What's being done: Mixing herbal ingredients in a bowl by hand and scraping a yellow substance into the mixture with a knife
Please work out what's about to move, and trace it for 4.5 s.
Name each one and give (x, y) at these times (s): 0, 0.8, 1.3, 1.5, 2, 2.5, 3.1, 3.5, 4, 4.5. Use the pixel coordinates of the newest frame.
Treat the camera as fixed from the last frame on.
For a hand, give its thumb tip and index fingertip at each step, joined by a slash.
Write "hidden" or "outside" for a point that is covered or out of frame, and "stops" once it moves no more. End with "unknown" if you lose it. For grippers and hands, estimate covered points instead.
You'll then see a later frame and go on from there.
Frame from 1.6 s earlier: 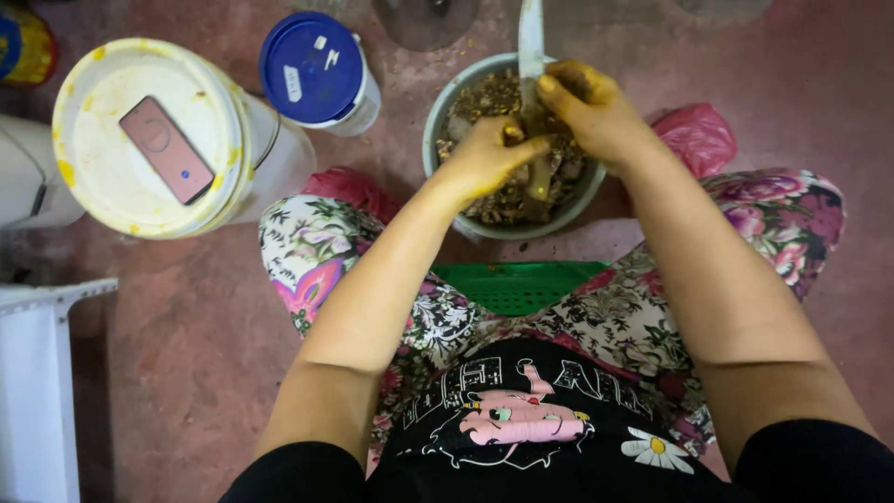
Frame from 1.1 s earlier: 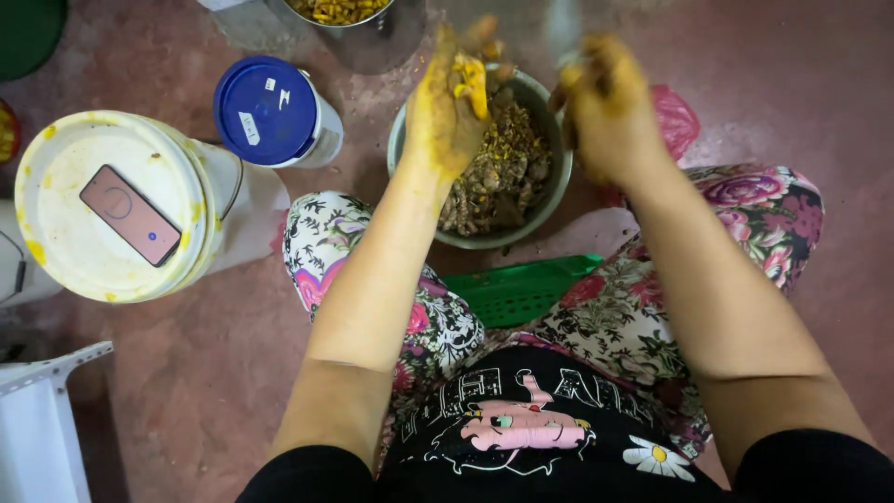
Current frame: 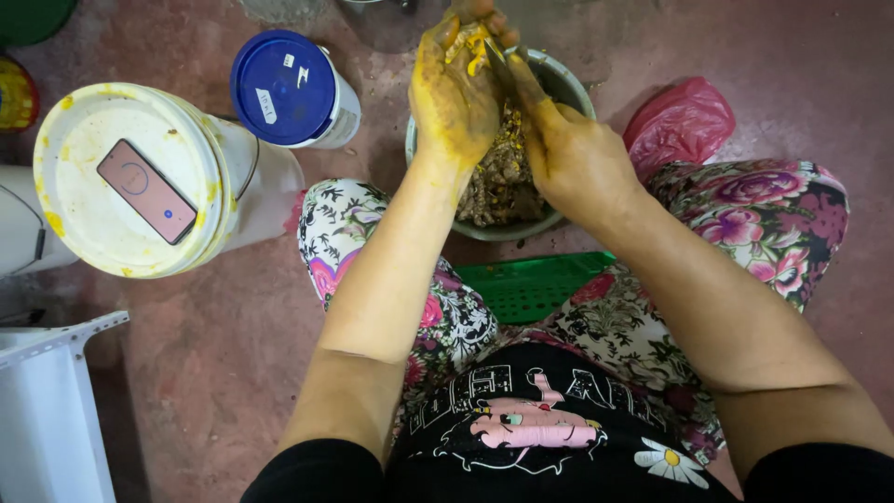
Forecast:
steel kitchen knife: (506, 81) (489, 101) (502, 92) (504, 91) (524, 89) (526, 88) (525, 109) (517, 113) (528, 134) (562, 93)
peeled yellow turmeric root: (474, 50) (474, 68) (479, 54) (476, 57) (492, 66) (501, 64) (493, 90) (491, 90) (484, 89) (517, 87)
left hand: (452, 23)/(483, 8) (469, 32)/(485, 39) (455, 27)/(481, 15) (451, 22)/(478, 16) (461, 13)/(510, 15) (486, 15)/(530, 33) (493, 24)/(536, 53) (482, 25)/(531, 65) (459, 17)/(517, 33) (522, 87)/(516, 37)
right hand: (529, 130)/(518, 57) (527, 139)/(499, 86) (528, 134)/(507, 71) (536, 136)/(512, 72) (561, 132)/(524, 66) (580, 145)/(530, 80) (551, 140)/(550, 131) (567, 153)/(508, 95) (544, 149)/(517, 108) (525, 113)/(547, 75)

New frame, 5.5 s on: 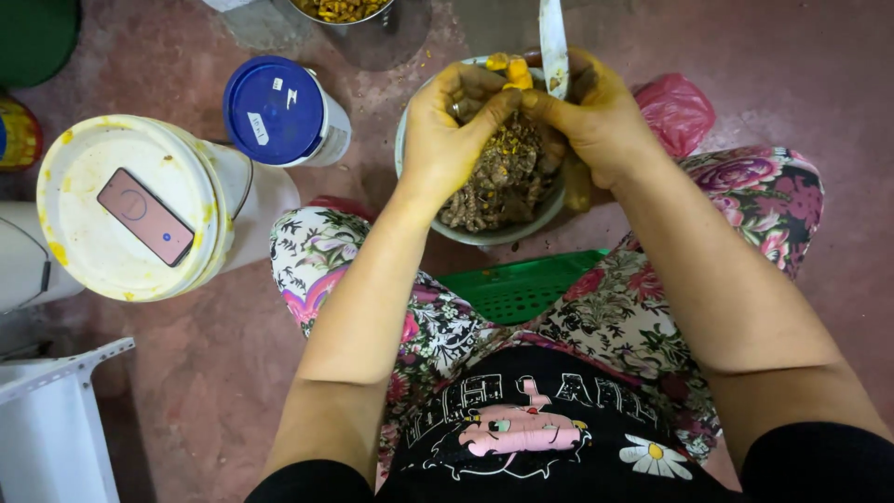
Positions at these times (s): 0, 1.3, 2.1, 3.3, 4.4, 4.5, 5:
steel kitchen knife: (556, 75) (510, 91) (476, 117) (500, 89) (465, 112) (471, 105) (479, 90)
peeled yellow turmeric root: (513, 73) (475, 66) (463, 82) (455, 70) (462, 90) (472, 90) (456, 94)
left hand: (514, 96)/(500, 89) (428, 40)/(480, 40) (404, 44)/(467, 60) (407, 32)/(455, 43) (387, 46)/(487, 80) (383, 42)/(489, 78) (398, 45)/(512, 66)
right hand: (521, 93)/(530, 64) (514, 114)/(525, 127) (480, 138)/(489, 120) (515, 114)/(527, 101) (474, 131)/(487, 128) (478, 126)/(479, 126) (479, 108)/(468, 103)

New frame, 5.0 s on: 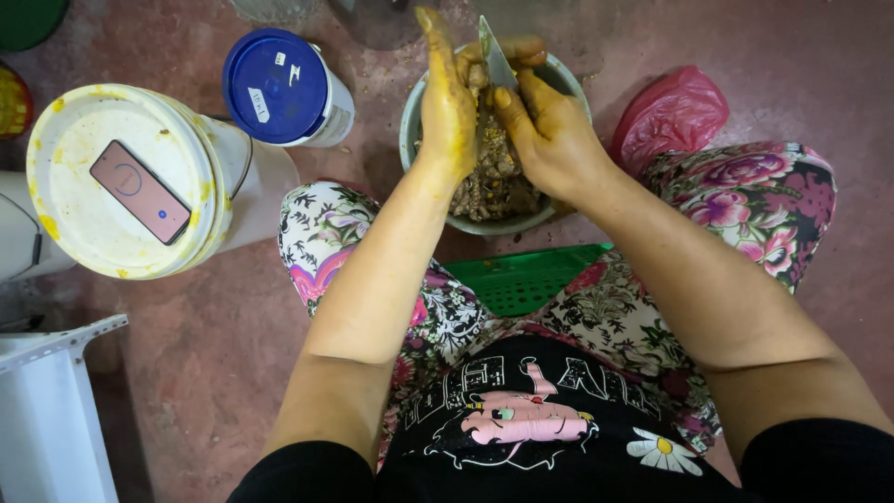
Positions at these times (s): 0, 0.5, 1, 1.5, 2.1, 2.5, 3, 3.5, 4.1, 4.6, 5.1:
steel kitchen knife: (501, 73) (489, 87) (485, 93) (481, 95) (468, 109) (488, 91) (510, 82) (570, 52) (512, 108) (523, 110) (507, 131)
peeled yellow turmeric root: (478, 75) (499, 80) (492, 75) (486, 79) (472, 94) (467, 83) (466, 85) (523, 83) (505, 79) (500, 136) (505, 108)
left hand: (421, 20)/(537, 48) (435, 26)/(535, 74) (395, 24)/(532, 58) (395, 22)/(508, 77) (383, 34)/(456, 88) (384, 15)/(467, 62) (388, 22)/(473, 51) (516, 113)/(518, 87) (491, 122)/(487, 82) (513, 141)/(505, 133) (490, 144)/(494, 111)
right hand: (501, 92)/(488, 87) (490, 111)/(494, 109) (489, 114)/(484, 122) (485, 115)/(500, 117) (477, 129)/(498, 119) (492, 108)/(509, 99) (482, 118)/(501, 83) (532, 78)/(534, 62) (507, 125)/(530, 39) (530, 131)/(528, 69) (509, 147)/(519, 78)

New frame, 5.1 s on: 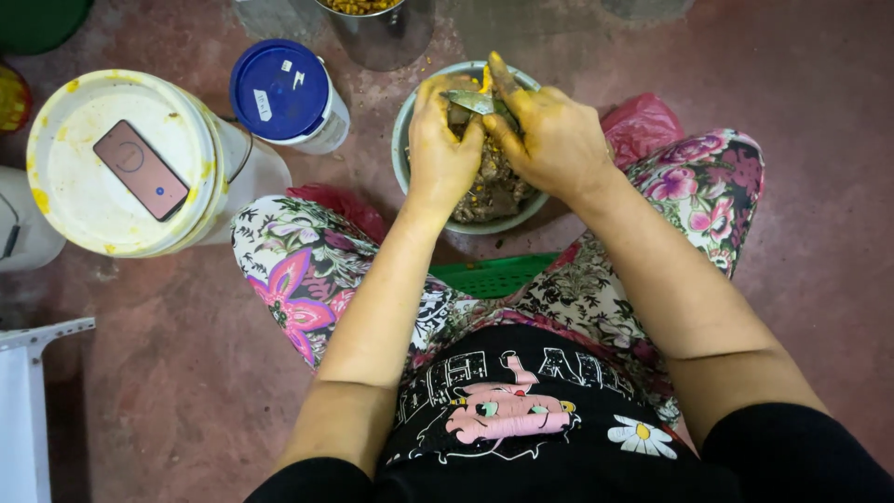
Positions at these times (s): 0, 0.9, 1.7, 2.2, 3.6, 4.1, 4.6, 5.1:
steel kitchen knife: (486, 105) (485, 87) (479, 88) (486, 82) (490, 83) (517, 73) (556, 82) (515, 78)
peeled yellow turmeric root: (485, 87) (489, 69) (475, 98) (479, 99) (485, 88) (466, 57) (488, 92) (485, 94)
left hand: (471, 120)/(475, 88) (472, 104)/(472, 70) (472, 116)/(466, 101) (475, 111)/(472, 100) (464, 108)/(481, 84) (457, 70)/(452, 50) (502, 88)/(498, 78) (470, 74)/(475, 66)
right hand: (488, 119)/(496, 58) (486, 100)/(498, 28) (493, 107)/(481, 49) (497, 104)/(482, 68) (498, 98)/(493, 76) (520, 76)/(508, 63) (521, 96)/(534, 87) (518, 97)/(512, 60)

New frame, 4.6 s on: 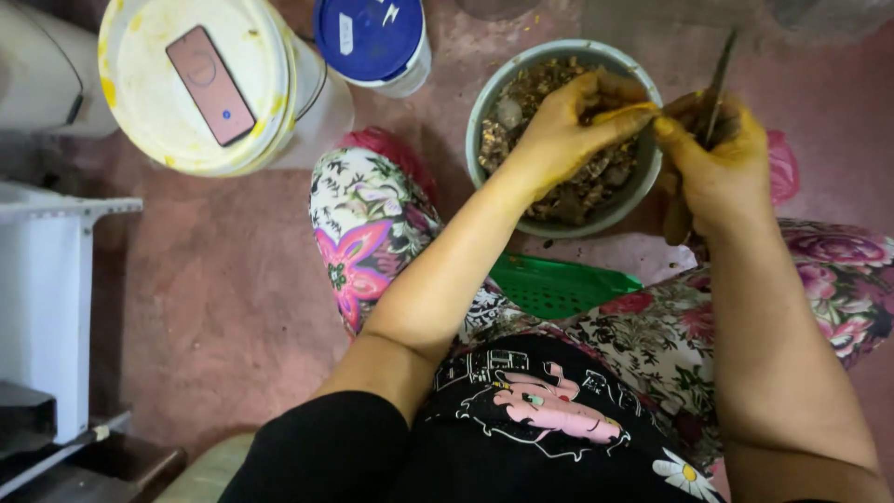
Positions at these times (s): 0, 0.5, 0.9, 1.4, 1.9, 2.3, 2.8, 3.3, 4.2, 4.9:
steel kitchen knife: (708, 119) (663, 103) (622, 118) (619, 113) (663, 120) (616, 121) (700, 78) (608, 117) (620, 102) (652, 138)
peeled yellow turmeric root: (626, 112) (617, 106) (614, 110) (605, 111) (620, 101) (606, 90) (620, 106) (599, 77) (617, 76) (542, 186)
left hand: (647, 115)/(642, 97) (609, 80)/(615, 68) (605, 91)/(621, 69) (593, 98)/(610, 68) (613, 87)/(630, 68) (591, 84)/(604, 60) (610, 93)/(633, 78) (577, 65)/(601, 56) (595, 86)/(605, 63) (560, 160)/(545, 158)
right hand: (658, 120)/(678, 115) (659, 127)/(667, 79) (628, 135)/(656, 64) (625, 132)/(637, 75) (672, 100)/(647, 133) (624, 138)/(654, 66) (698, 85)/(697, 61) (617, 134)/(640, 62) (629, 129)/(650, 73) (640, 141)/(665, 154)

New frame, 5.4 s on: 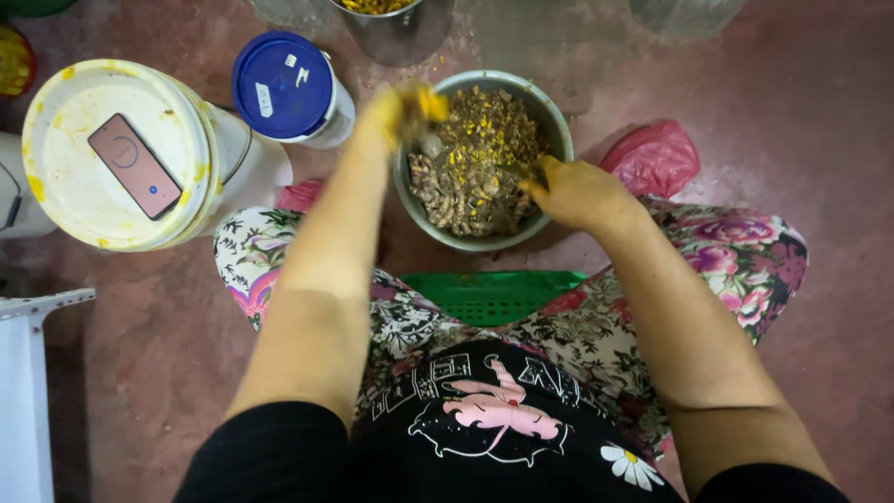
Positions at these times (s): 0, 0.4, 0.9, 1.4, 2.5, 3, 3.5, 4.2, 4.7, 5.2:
steel kitchen knife: (531, 172) (535, 174) (533, 166) (541, 170) (537, 178) (529, 170) (534, 186) (521, 185) (529, 164) (519, 152)
brown unpeeled turmeric root: hidden hidden hidden hidden hidden hidden hidden hidden (504, 158) (478, 149)
left hand: (416, 85)/(434, 91) (449, 132)/(444, 146) (450, 171)/(445, 182) (441, 180)/(431, 171) (437, 191)/(420, 173) (451, 178)/(455, 170) (453, 217)/(431, 207) (476, 201)/(447, 172) (503, 146)/(509, 149) (434, 106)/(496, 137)
right hand: (520, 181)/(547, 176) (524, 191)/(549, 180) (533, 176)/(543, 166) (540, 179)/(548, 161) (541, 189)/(539, 163) (531, 179)/(524, 159) (532, 196)/(531, 168) (542, 193)/(528, 184) (530, 177)/(528, 149) (517, 170)/(516, 118)

